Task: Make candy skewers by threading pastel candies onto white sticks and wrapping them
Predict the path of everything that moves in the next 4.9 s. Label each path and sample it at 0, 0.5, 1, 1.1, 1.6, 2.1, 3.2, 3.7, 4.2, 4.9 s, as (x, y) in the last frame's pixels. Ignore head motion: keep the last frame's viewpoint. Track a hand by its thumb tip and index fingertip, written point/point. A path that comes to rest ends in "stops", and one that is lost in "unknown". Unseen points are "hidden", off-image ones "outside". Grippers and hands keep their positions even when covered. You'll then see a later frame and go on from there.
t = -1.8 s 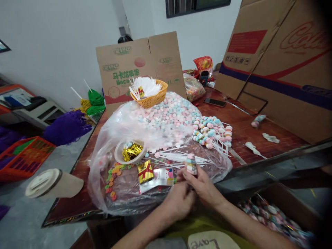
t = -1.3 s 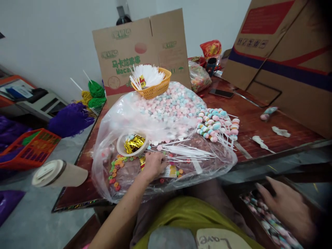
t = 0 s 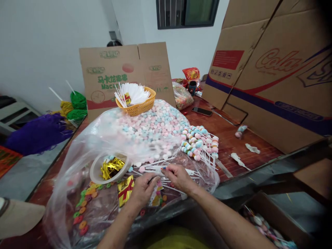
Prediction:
pastel candy skewer: hidden hidden (176, 162) (174, 170) (167, 186) (156, 198) (141, 219) outside outside outside
clear printed candy wrapper: (156, 192) (140, 171) (136, 180) (139, 182) (152, 196) (153, 204) (129, 228) outside outside outside
left hand: (159, 179)/(159, 180) (136, 182)/(141, 176) (132, 188)/(139, 181) (135, 188)/(142, 182) (162, 206)/(158, 187) (171, 213)/(165, 199) (144, 206)/(145, 217) unknown
right hand: (162, 170)/(170, 179) (176, 141)/(179, 141) (199, 167)/(194, 165) (200, 175)/(194, 173) (192, 184)/(189, 188) (170, 188)/(173, 191) (142, 208)/(148, 211) (124, 235)/(114, 234) (112, 224)/(113, 227) (109, 167)/(112, 167)

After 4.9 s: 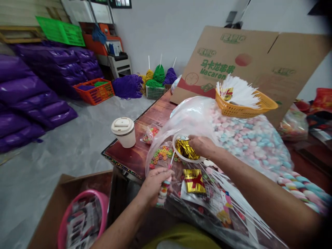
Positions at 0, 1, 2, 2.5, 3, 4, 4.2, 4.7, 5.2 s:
pastel candy skewer: (163, 191) (231, 243) (245, 209) outside hidden hidden hidden hidden hidden
clear printed candy wrapper: (163, 191) (231, 243) (245, 209) outside hidden hidden hidden hidden hidden
pastel candy skewer: hidden hidden hidden hidden hidden hidden hidden outside (321, 247)
clear printed candy wrapper: hidden hidden hidden (236, 211) (230, 205) (295, 236) (292, 231) (270, 206) (279, 222)
left hand: (174, 171)/(174, 175) (256, 233)/(242, 233) (255, 229)/(253, 237) outside (231, 194)/(225, 193) (283, 229)/(266, 226) (272, 223)/(259, 223) (250, 205)/(254, 206) (253, 213)/(253, 214)
right hand: (191, 146)/(190, 147) (247, 226)/(240, 231) (258, 230)/outside outside unknown

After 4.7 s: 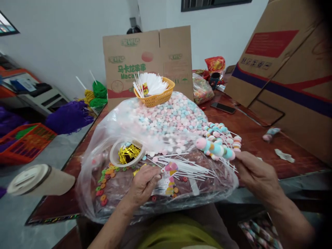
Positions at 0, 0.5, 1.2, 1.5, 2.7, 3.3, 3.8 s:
pastel candy skewer: (215, 149) (198, 175) (184, 193) (175, 191) (169, 195) (167, 211) (168, 198)
clear printed candy wrapper: (167, 169) (169, 178) (180, 195) (175, 192) (169, 195) (166, 214) (168, 200)
left hand: (159, 178)/(166, 175) (158, 184)/(163, 182) (191, 208)/(181, 197) (186, 205)/(180, 196) (172, 210)/(160, 200) (174, 197)/(176, 195) (176, 194)/(170, 199)
right hand: (230, 160)/(222, 155) (233, 176)/(218, 175) (202, 189)/(198, 193) (197, 182)/(199, 188) (196, 185)/(202, 193) (185, 198)/(187, 202) (179, 195)/(181, 200)

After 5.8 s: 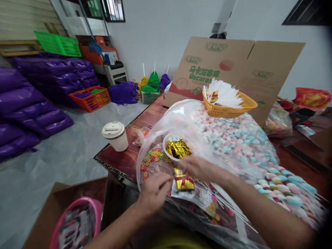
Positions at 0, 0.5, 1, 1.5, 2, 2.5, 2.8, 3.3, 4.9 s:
pastel candy skewer: hidden (156, 190) (158, 192) (160, 194) (161, 191) (163, 185) (181, 201) (193, 218) hidden
clear printed candy wrapper: hidden (156, 190) (158, 192) (160, 194) (161, 191) (163, 185) (181, 201) (193, 218) hidden
gold twist tie: hidden hidden hidden (182, 139) (182, 137) (185, 142) (186, 177) (200, 190) hidden
left hand: (171, 183)/(174, 185) (162, 169)/(159, 170) unknown

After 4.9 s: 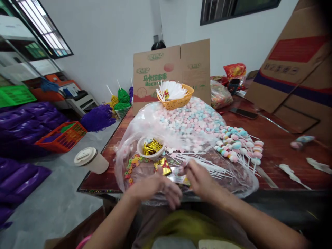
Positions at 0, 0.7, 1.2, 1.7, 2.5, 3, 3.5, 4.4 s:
pastel candy skewer: hidden (179, 166) (219, 170) hidden hidden hidden hidden hidden
clear printed candy wrapper: hidden (179, 166) (219, 170) hidden hidden hidden hidden hidden
pastel candy skewer: hidden hidden hidden hidden hidden hidden (238, 120) (216, 172)
clear printed candy wrapper: hidden hidden (185, 173) (184, 175) (198, 167) (207, 164) (189, 154) (201, 170)
left hand: (148, 154)/(167, 163) (176, 170)/(188, 178) (215, 205)/(208, 211) (180, 172)/(177, 172) (196, 170)/(195, 169) (199, 168)/(196, 175) (180, 160)/(183, 164) (191, 169)/(187, 182)
right hand: (185, 174)/(185, 178) (178, 179)/(176, 182) (217, 174)/(213, 174) (258, 196)/(255, 194) (199, 164)/(196, 167) (204, 157)/(211, 167) (246, 136)/(243, 142) (249, 167)/(239, 168)

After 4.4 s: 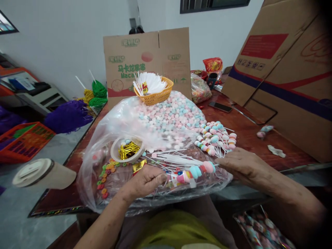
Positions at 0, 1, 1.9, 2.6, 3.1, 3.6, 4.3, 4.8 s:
pastel candy skewer: (193, 173) (182, 177) (179, 178) (182, 185) (176, 179) (174, 187) (179, 178) (173, 184)
clear printed candy wrapper: (174, 180) (170, 179) (167, 177) (175, 188) (173, 179) (169, 190) (175, 179) (172, 185)
left hand: (166, 175)/(163, 189) (181, 192)/(177, 183) (158, 173)/(157, 176) (183, 208)/(173, 196) (185, 200)/(182, 177) (172, 212)/(169, 201) (177, 186)/(173, 176) (180, 210)/(184, 165)
right hand: (224, 166)/(215, 167) (207, 174)/(207, 180) (204, 182)/(214, 190) (207, 176)/(203, 182) (189, 180)/(194, 184) (194, 176)/(192, 177) (198, 177)/(203, 183) (192, 180)/(192, 182)

